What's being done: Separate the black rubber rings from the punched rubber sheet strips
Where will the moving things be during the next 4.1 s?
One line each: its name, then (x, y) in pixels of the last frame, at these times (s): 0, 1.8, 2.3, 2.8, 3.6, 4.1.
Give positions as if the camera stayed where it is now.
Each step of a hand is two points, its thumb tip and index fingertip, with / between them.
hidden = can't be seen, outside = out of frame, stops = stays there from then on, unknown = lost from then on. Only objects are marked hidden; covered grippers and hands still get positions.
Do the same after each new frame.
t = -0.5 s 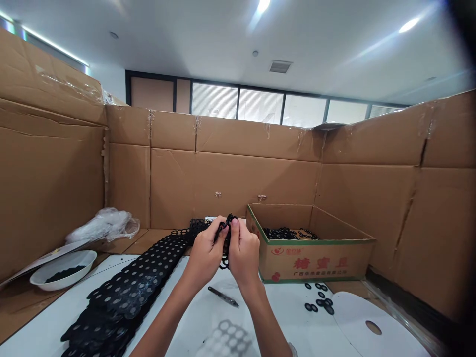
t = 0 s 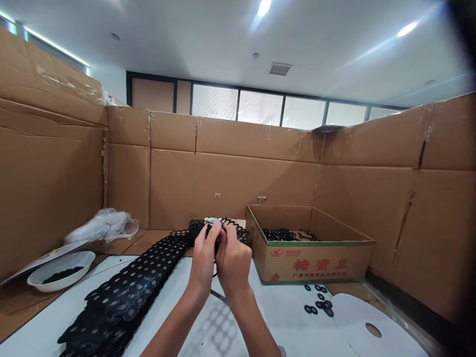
black rubber strip with large punched holes: (219, 234) (239, 280) (175, 248) (210, 263) (237, 258) (244, 240)
left hand: (221, 223)/(218, 236) (227, 238)/(229, 251) (177, 220)/(177, 225) (198, 221)/(201, 234) (213, 237)/(216, 234) (212, 213)/(203, 233)
right hand: (223, 231)/(219, 237) (325, 271)/(296, 266) unknown

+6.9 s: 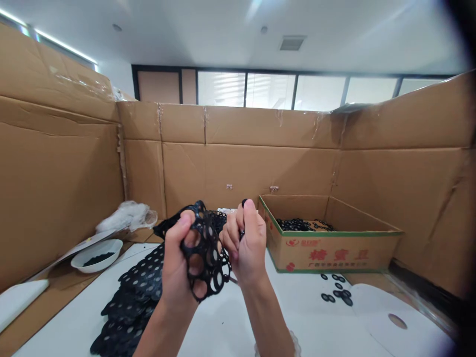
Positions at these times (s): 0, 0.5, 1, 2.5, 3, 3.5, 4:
black rubber strip with large punched holes: (206, 253) (198, 255) (207, 305) (216, 245) (223, 235) (222, 235) (244, 231)
black rubber ring: hidden hidden hidden (238, 216) (248, 218) (246, 216) hidden
left hand: (198, 210)/(188, 246) (212, 219)/(196, 249) (210, 282)/(199, 294) (229, 219)/(226, 225) (233, 215)/(228, 223) (230, 214)/(226, 226) (240, 213)/(242, 227)

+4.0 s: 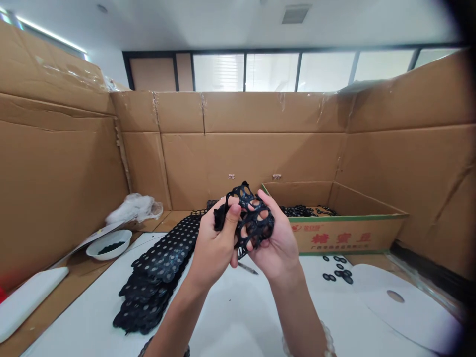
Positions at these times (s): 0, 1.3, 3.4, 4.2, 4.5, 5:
black rubber strip with large punched holes: (245, 218) (213, 219) (233, 270) (202, 250) (208, 237) (218, 238)
slim metal blade tool: (248, 268) (248, 268) hidden (228, 231) (220, 224) (238, 236)
black rubber ring: hidden hidden (223, 209) (204, 192) (206, 188) (221, 189)
left hand: (240, 201)/(243, 215) (209, 184)/(213, 196) (231, 220)/(227, 205) (213, 200)/(216, 197) (217, 211)/(212, 183) (219, 209)/(219, 178)
right hand: (254, 187)/(248, 210) (310, 187)/(308, 196) (236, 231)/(240, 227) (227, 231)/(216, 245) (220, 230)/(208, 241) (229, 226)/(217, 217)

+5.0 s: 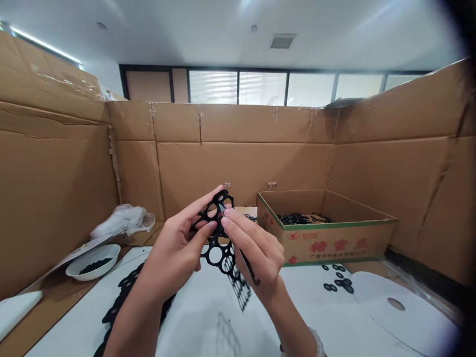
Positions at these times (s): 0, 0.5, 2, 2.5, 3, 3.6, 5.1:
black rubber strip with large punched holes: (220, 248) (231, 258) (237, 265) (263, 341) (171, 215) (215, 220) hidden
slim metal blade tool: (239, 246) (247, 253) (279, 241) (348, 235) (469, 225) (287, 212) (439, 285)
black rubber ring: (222, 196) (239, 203) hidden hidden (386, 206) (243, 219) hidden
left hand: (222, 217)/(220, 185) (226, 236)/(234, 196) (236, 228)/(214, 187) (213, 221)/(200, 231) (162, 199)/(143, 172) (239, 228)/(224, 212) unknown
right hand: (232, 234)/(221, 225) (236, 226)/(227, 219) (250, 225)/(250, 231) unknown

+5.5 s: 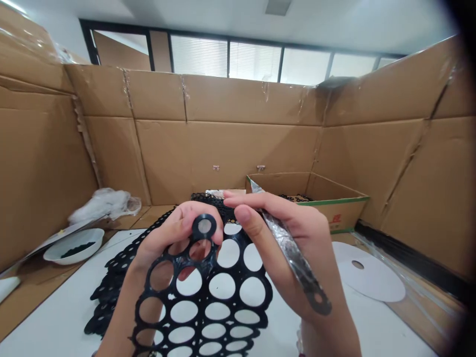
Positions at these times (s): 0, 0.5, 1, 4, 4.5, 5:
black rubber strip with large punched holes: (208, 293) (221, 308) (244, 285) hidden hidden hidden
slim metal blade tool: (292, 250) (309, 284) hidden hidden hidden hidden
black rubber strip filled with rings: hidden hidden hidden (149, 255) (149, 255) (157, 247)
left hand: (204, 209)/(207, 242) (234, 238)/(225, 260) (238, 244)/(251, 222) (167, 226)/(160, 221) (167, 225)/(159, 220) (163, 214)/(159, 210)
right hand: (233, 209)/(220, 209) (223, 240)/(220, 263) unknown

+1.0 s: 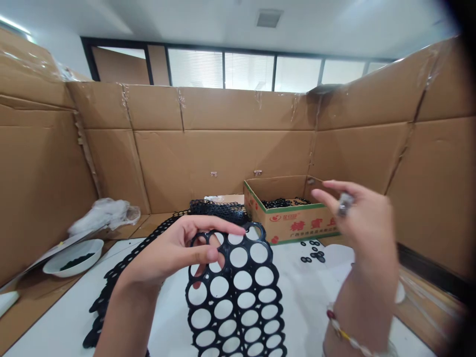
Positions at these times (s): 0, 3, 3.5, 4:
black rubber strip filled with rings: hidden (148, 265) (148, 265) (156, 256)
left hand: (230, 253)/(243, 230) (167, 235)/(160, 230) (166, 234)/(159, 229) (163, 223)/(159, 219)

